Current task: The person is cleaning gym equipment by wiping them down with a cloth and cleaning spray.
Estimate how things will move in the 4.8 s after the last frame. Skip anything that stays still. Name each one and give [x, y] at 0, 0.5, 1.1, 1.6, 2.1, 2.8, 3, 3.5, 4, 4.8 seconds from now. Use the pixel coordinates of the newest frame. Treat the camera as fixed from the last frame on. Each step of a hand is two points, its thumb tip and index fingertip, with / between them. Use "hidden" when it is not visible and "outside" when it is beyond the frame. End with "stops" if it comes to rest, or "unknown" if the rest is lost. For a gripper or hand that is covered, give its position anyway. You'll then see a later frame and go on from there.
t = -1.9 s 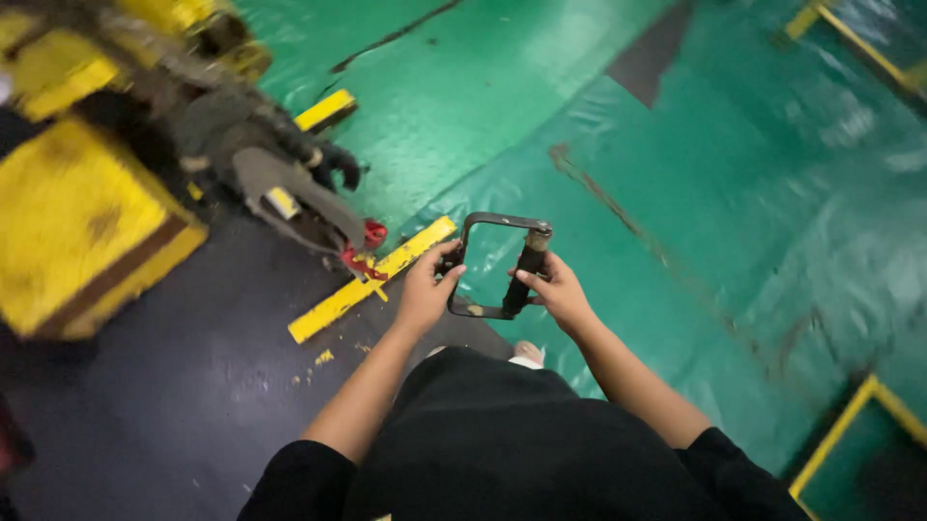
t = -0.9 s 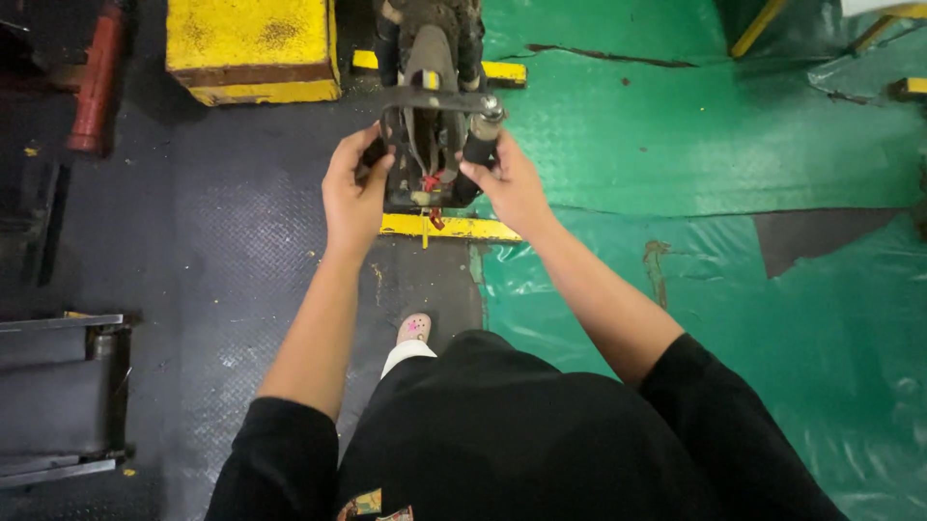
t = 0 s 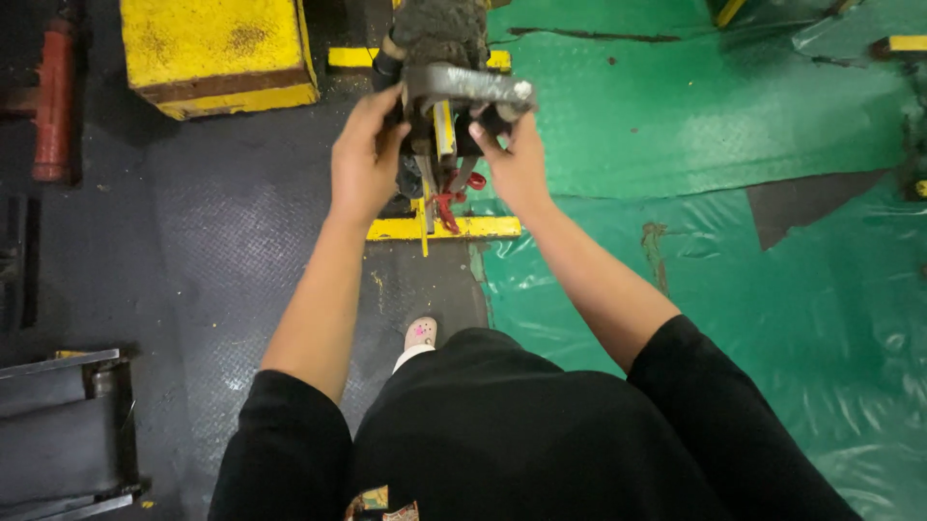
metal D-handle with black grip: [461, 104] [448, 72] [536, 77] stops
black rope loop attachment: hidden hidden hidden hidden hidden hidden hidden hidden outside [48, 509]
left hand: [404, 127]/[395, 88] [396, 109]/[381, 74] [399, 227]/[358, 195] [394, 350]/[339, 313] [236, 449]/[147, 441] outside outside outside outside outside
right hand: [473, 127]/[488, 108] [465, 108]/[485, 70] [470, 255]/[474, 238] [416, 355]/[380, 297] [240, 446]/[156, 422] outside outside outside unknown

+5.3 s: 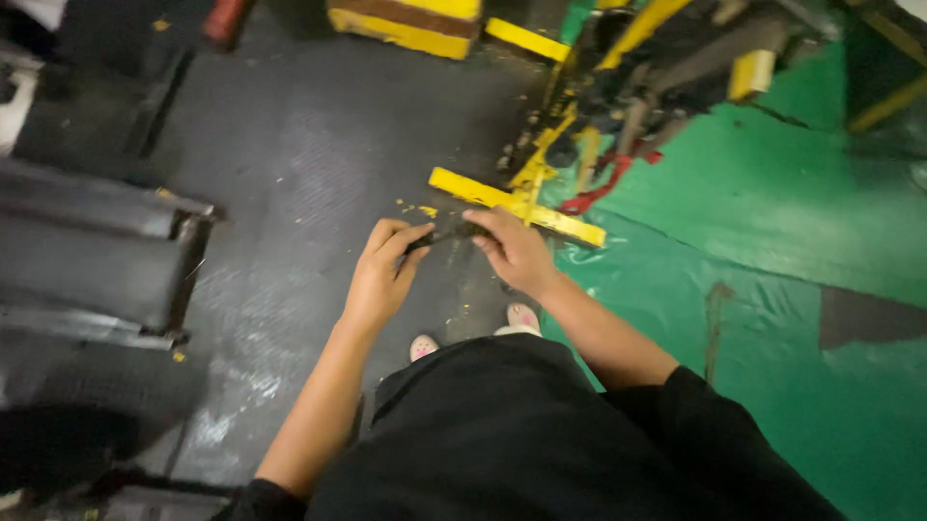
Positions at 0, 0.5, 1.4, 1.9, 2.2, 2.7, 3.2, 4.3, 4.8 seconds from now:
black rope loop attachment: [446, 234] [731, 101] [720, 94] [666, 100] [666, 100] [666, 100] [666, 100] [666, 100] hidden
left hand: [424, 250]/[426, 223] [743, 86]/[763, 55] [716, 106]/[757, 43] [657, 150]/[671, 102] [641, 195]/[656, 134] [614, 158]/[613, 108] [609, 173]/[620, 127] [425, 317]/[402, 280] [305, 368]/[245, 356]
right hand: [476, 240]/[471, 216] [778, 101]/[808, 85] [753, 110]/[799, 66] [717, 152]/[735, 114] [706, 162]/[721, 113] [695, 166]/[706, 113] [691, 173]/[710, 115] [446, 324]/[425, 292] [305, 343]/[255, 324]

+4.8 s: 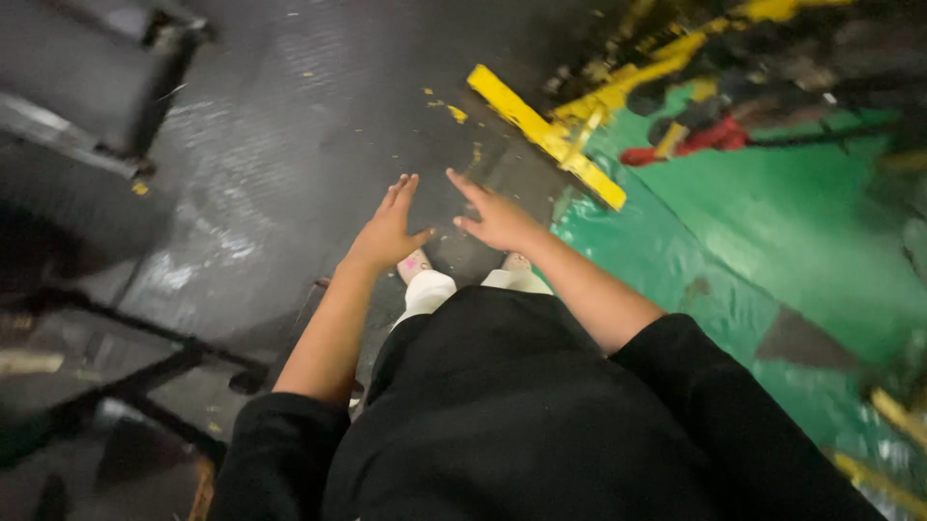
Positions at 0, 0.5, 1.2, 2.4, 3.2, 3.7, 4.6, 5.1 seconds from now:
gray-brown strap with white ends: hidden [185, 42] [185, 42] [641, 472] [607, 483] [596, 393] [653, 383] [713, 434]
left hand: [436, 239]/[420, 178] [425, 195]/[401, 138] outside [655, 491]/[696, 508] [621, 495]/[640, 497] [609, 393]/[625, 395] [658, 383]/[675, 381] [720, 438]/[739, 437]
right hand: [462, 229]/[457, 174] [453, 175]/[459, 114] [349, 70]/outside [656, 511]/[664, 511] outside [595, 421]/[611, 426] [648, 398]/[663, 398] [709, 446]/[723, 449]

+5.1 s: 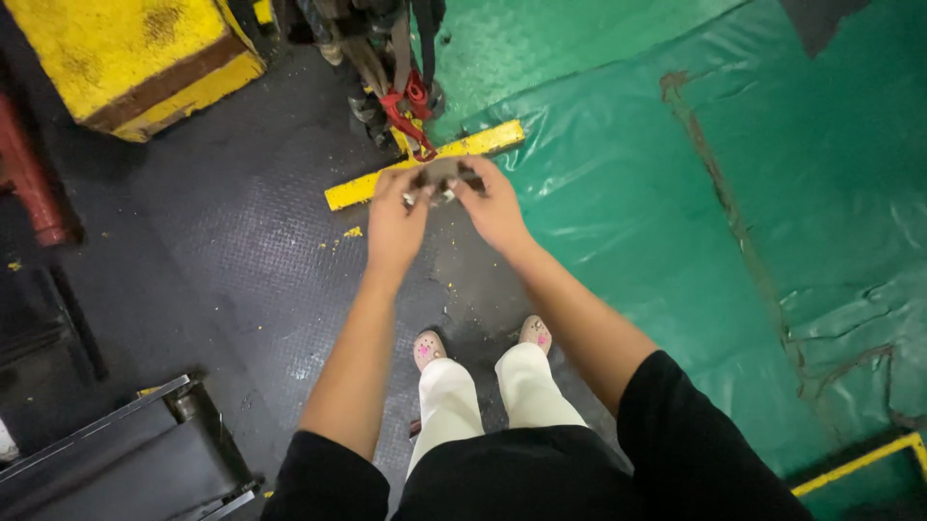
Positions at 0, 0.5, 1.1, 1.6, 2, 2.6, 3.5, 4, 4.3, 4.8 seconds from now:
gray-brown strap with white ends: [437, 178] outside outside outside outside [404, 0] hidden hidden hidden hidden
left hand: [427, 188]/[420, 166] [325, 3]/outside [375, 79]/outside [369, 71]/outside [423, 54]/outside [411, 231]/[305, 196] outside outside outside outside
right hand: [450, 183]/[454, 161] outside [355, 44]/outside [368, 5]/outside [382, 29]/outside [448, 204]/[422, 97] outside outside outside outside

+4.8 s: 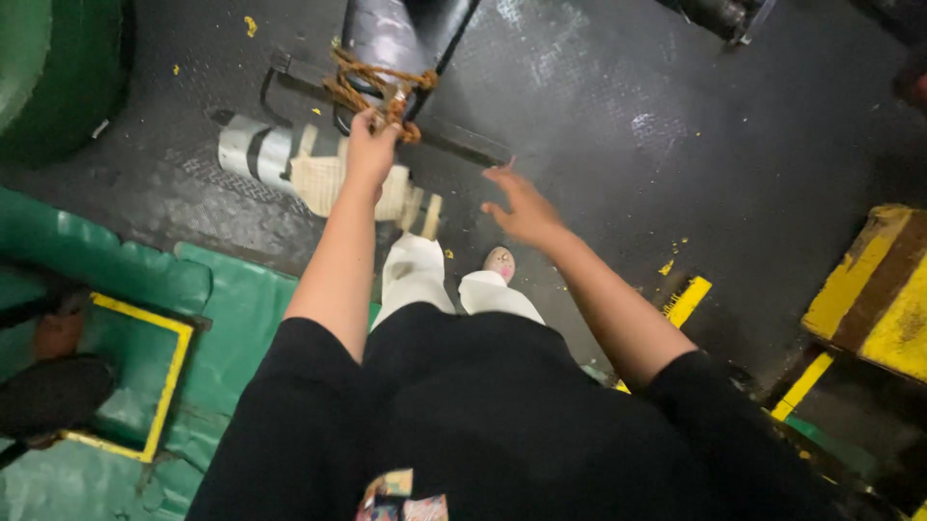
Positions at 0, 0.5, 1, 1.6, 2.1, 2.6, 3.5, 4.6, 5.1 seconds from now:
brown rope loop with metal clamp: [381, 81] [381, 81] [367, 74] [367, 58] [361, 52] [395, 25] [474, 106] [445, 118] [453, 122]
knotted orange-brown rope: [365, 109] [365, 109] [365, 110] [355, 100] [350, 92] [376, 99] [407, 105] [388, 135] [337, 104]
left hand: [396, 127]/[375, 113] [385, 122]/[367, 96] [398, 129]/[378, 104] [390, 124]/[365, 75] [387, 122]/[364, 74] [391, 116]/[368, 71] [389, 120]/[383, 76] [364, 119]/[367, 98] [457, 184]/[455, 106]
right hand: [485, 210]/[487, 172] [425, 131]/[423, 91] [420, 98]/[405, 76] [394, 103]/[388, 70] [397, 93]/[383, 70] [422, 72]/[417, 47] [485, 151]/[483, 136] [463, 159]/[461, 142] [461, 179]/[474, 157]

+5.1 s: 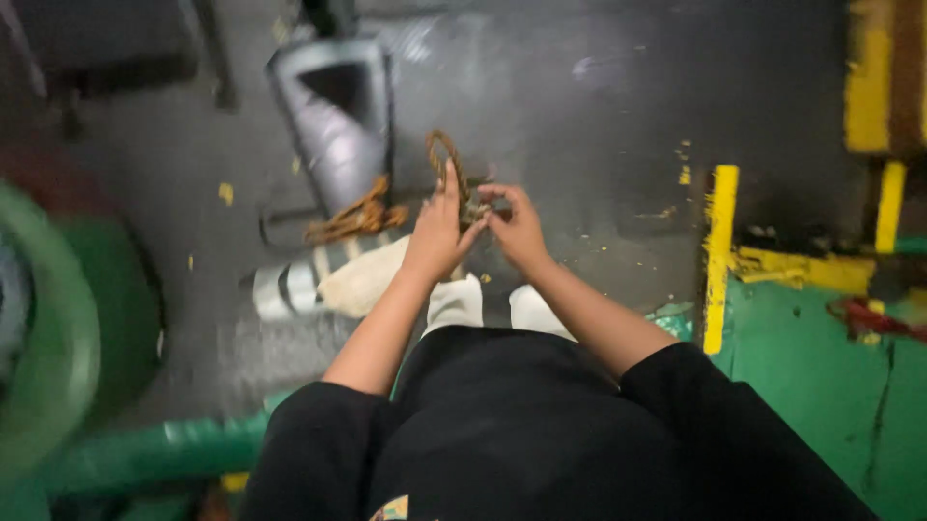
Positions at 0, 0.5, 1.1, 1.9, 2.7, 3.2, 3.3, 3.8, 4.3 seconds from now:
brown rope loop with metal clamp: [452, 177] [752, 293] outside outside outside hidden hidden hidden hidden
left hand: [484, 223]/[446, 165] [702, 323]/[767, 292] outside outside outside [723, 278]/[750, 235] [624, 260]/[626, 221] [372, 220]/[360, 204] [341, 232]/[317, 215]
right hand: [486, 216]/[485, 192] [704, 303]/[715, 297] outside outside outside [830, 338]/[889, 328] [739, 318]/[772, 292] [470, 245]/[466, 220] [375, 226]/[359, 196]

